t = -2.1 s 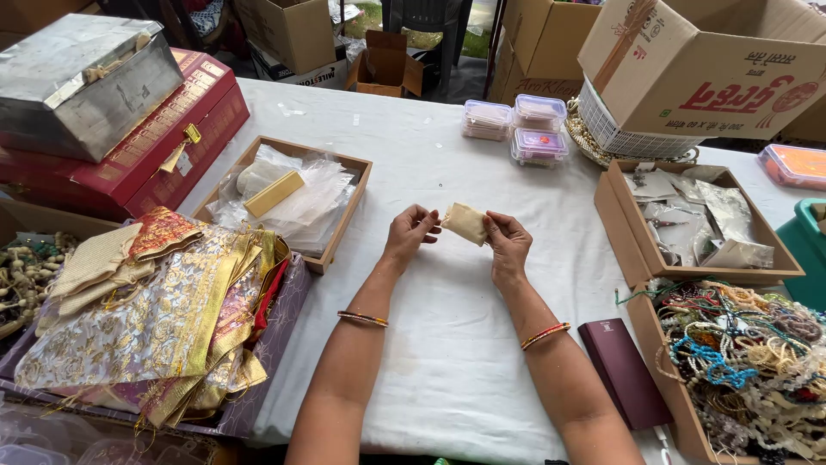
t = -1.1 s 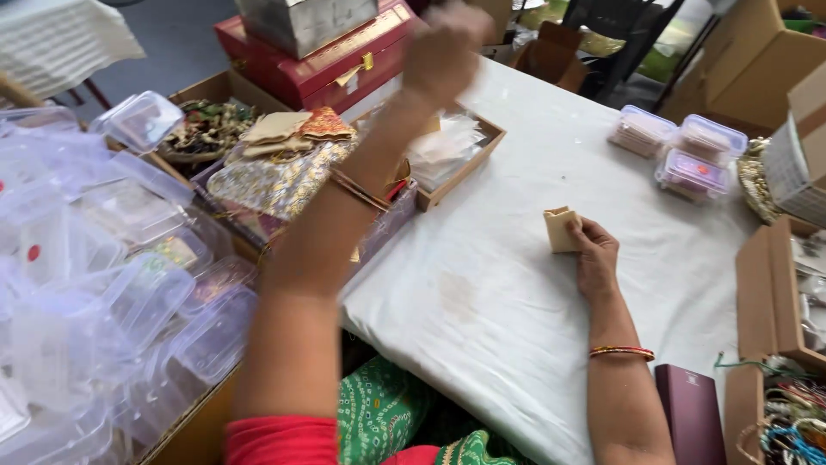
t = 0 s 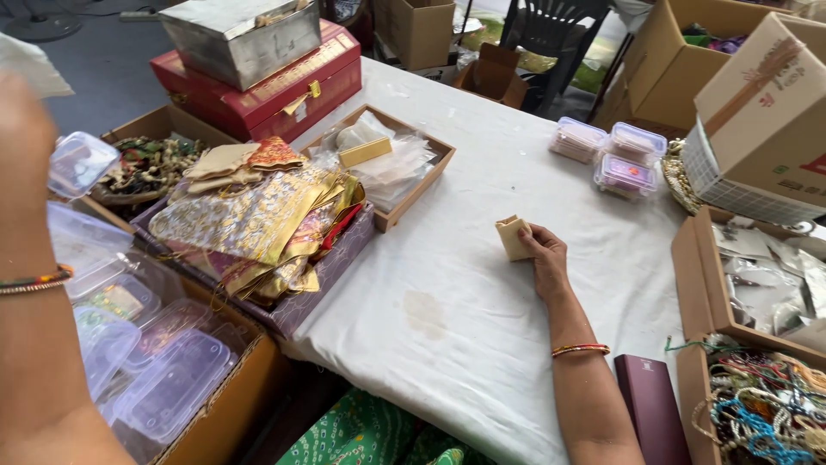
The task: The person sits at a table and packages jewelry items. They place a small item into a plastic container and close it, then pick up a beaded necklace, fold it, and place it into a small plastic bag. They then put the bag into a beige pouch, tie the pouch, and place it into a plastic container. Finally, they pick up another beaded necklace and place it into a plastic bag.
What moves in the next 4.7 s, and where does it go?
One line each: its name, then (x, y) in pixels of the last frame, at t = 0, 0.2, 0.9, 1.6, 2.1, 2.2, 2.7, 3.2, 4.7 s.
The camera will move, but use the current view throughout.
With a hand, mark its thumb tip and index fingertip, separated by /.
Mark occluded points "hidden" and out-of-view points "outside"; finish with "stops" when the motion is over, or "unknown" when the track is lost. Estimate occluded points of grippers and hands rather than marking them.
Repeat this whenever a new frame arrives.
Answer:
beige fabric pouch: (512, 238) (522, 234) (562, 222) (530, 232) (519, 237) (508, 243) (527, 229) (489, 255) hidden
small clear plastic container with lid: (162, 108) (351, 55) (513, 217) (502, 213) (506, 212) (505, 215) (500, 214) (499, 236) (503, 230)
right hand: (522, 230)/(519, 225) (534, 226)/(532, 223) (574, 215)/(577, 227) (547, 225)/(549, 227) (529, 230)/(533, 217) (518, 236)/(517, 224) (522, 232)/(544, 227) (497, 247)/(498, 244) (504, 257)/(525, 217)

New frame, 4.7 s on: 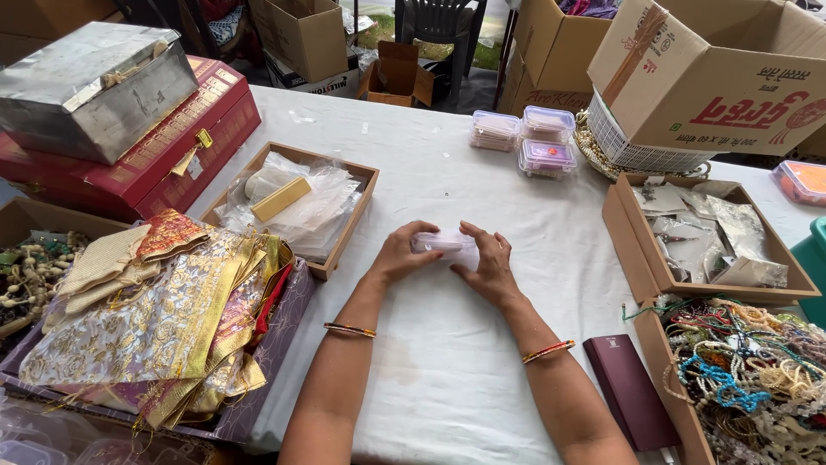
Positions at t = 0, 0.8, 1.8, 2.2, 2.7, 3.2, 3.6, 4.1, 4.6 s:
small clear plastic container with lid: (445, 248) (451, 245) (453, 245) (454, 243) (516, 167) (567, 104) (557, 105) stops
left hand: (441, 258)/(437, 234) (439, 252)/(435, 232) (445, 253)/(443, 232) (444, 252)/(446, 231) (451, 251)/(446, 246) (450, 246)/(443, 243) stops
right hand: (453, 269)/(463, 224) (462, 258)/(464, 238) (459, 258)/(465, 234) (460, 254)/(465, 231) (562, 160)/(554, 152) (581, 111)/(578, 107) (567, 109)/(561, 107) (562, 111)/(552, 102) (560, 115)/(557, 99)

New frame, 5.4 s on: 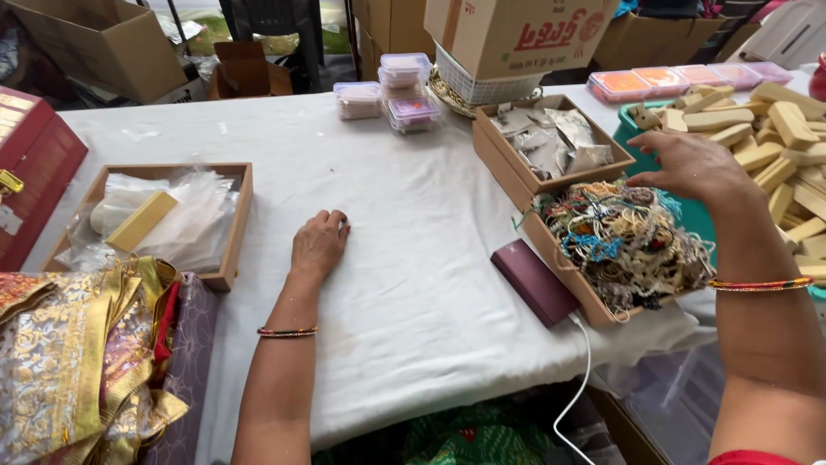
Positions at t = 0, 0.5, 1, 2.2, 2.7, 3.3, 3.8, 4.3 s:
pale beaded necklace with tag: hidden hidden hidden (727, 102) (382, 231) (371, 223) (364, 213) (365, 189)
left hand: (347, 227)/(341, 222) (352, 225)/(347, 220) (352, 222)/(348, 216) (358, 220)/(353, 215) (337, 206)/(335, 201) (351, 199)/(347, 198) (323, 180)/(323, 182) (317, 182)/(316, 186)
right hand: (629, 179)/(635, 140) (677, 200)/(666, 180) (685, 202)/(681, 191) (767, 74)/(777, 57) (423, 165)/(429, 163) (381, 208)/(381, 197) (375, 198)/(383, 191) (423, 178)/(419, 175)

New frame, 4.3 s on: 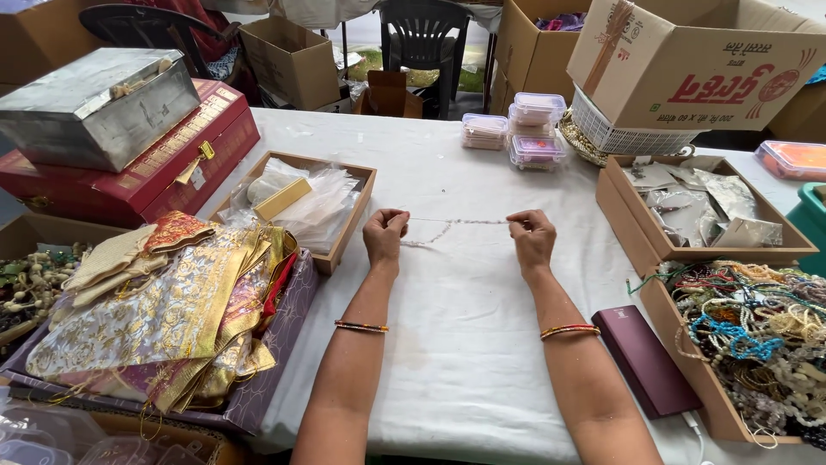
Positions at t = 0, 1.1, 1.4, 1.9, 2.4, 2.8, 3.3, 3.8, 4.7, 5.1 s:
pale beaded necklace with tag: (449, 226) (475, 256) (492, 252) (459, 235) (473, 227) (477, 242) (508, 240) (508, 242) (517, 246) (444, 225)
left hand: (406, 213)/(404, 216) (453, 243)/(461, 247) (451, 241)/(447, 253) (383, 203)/(385, 206) (401, 214)/(387, 199) (411, 233)/(413, 231) (442, 229)/(434, 226) (443, 221)/(448, 219) (442, 234)/(448, 244) (440, 218)/(452, 207)
right hand: (509, 225)/(505, 222) (462, 234)/(459, 232) (525, 215)/(524, 215) (520, 224)/(519, 215) (558, 238)/(554, 228) (504, 231)/(504, 215) (461, 232)/(459, 225) (444, 244)/(446, 250) (461, 236)/(456, 232) (444, 245)/(449, 246)

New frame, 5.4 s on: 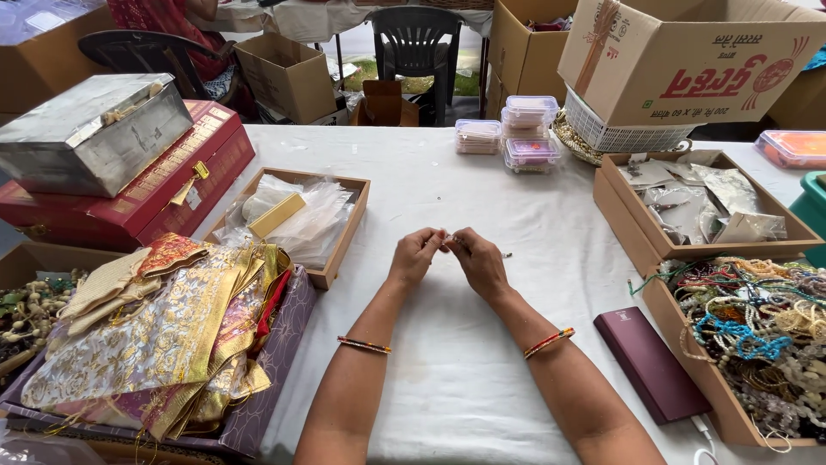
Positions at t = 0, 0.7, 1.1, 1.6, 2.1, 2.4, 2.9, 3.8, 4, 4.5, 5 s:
pale beaded necklace with tag: (448, 242) (438, 220) (446, 241) (450, 252) (456, 241) (459, 245) (425, 228) (457, 245) (444, 235) (434, 227) (441, 236)
left hand: (437, 229)/(444, 233) (440, 230)/(445, 213) (452, 250)/(447, 240) (448, 250)/(447, 259) (446, 232)/(452, 240) (456, 242)/(459, 257) (436, 237)/(438, 224) (457, 251)/(456, 254) (445, 237)/(450, 240) (437, 236)/(444, 226) (434, 247)/(447, 241)
right hand: (447, 242)/(453, 241) (449, 246)/(448, 237) (455, 242)/(455, 237) (459, 240)/(467, 234) (466, 232)/(469, 233) (464, 233)/(468, 233) (449, 250)/(443, 246) (465, 230)/(468, 225) (457, 237)/(459, 236) (447, 246)/(444, 239) (441, 248)/(443, 237)

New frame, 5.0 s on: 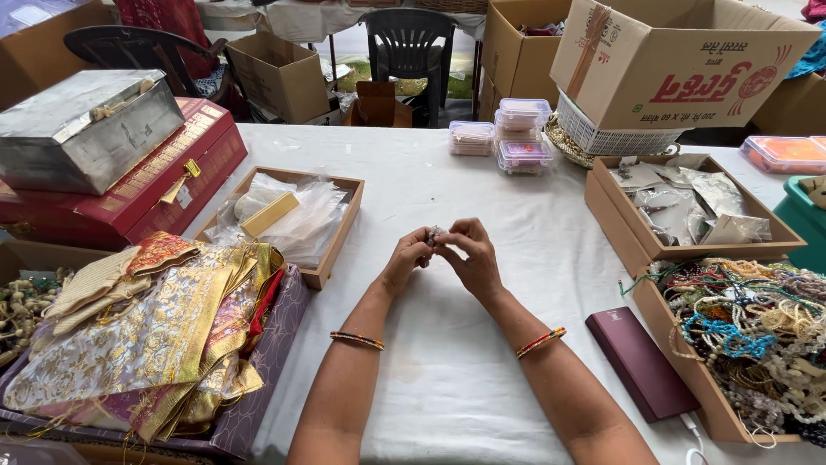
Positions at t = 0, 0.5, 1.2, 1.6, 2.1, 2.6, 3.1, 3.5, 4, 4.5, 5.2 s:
pale beaded necklace with tag: (435, 236) (441, 243) (442, 245) (441, 246) (442, 246) (440, 245) (440, 255) (442, 251) (444, 251) (436, 246) (435, 245)
left hand: (428, 247)/(440, 241) (439, 263)/(453, 241) (448, 262)/(454, 241) (444, 258)/(446, 242) (446, 250)/(445, 235) (443, 250)/(447, 233) (449, 252)/(451, 245) (444, 254)/(447, 241) (444, 249)/(446, 238) (439, 243)/(438, 237) (436, 247)/(436, 228)
right hand: (434, 248)/(437, 237) (432, 252)/(434, 237) (440, 246)/(439, 233) (437, 246)/(435, 234) (447, 241)/(447, 239) (443, 245)/(441, 235) (440, 248)/(443, 243) (453, 236)/(456, 238) (452, 241)/(449, 242) (454, 237)/(443, 242) (445, 250)/(447, 239)

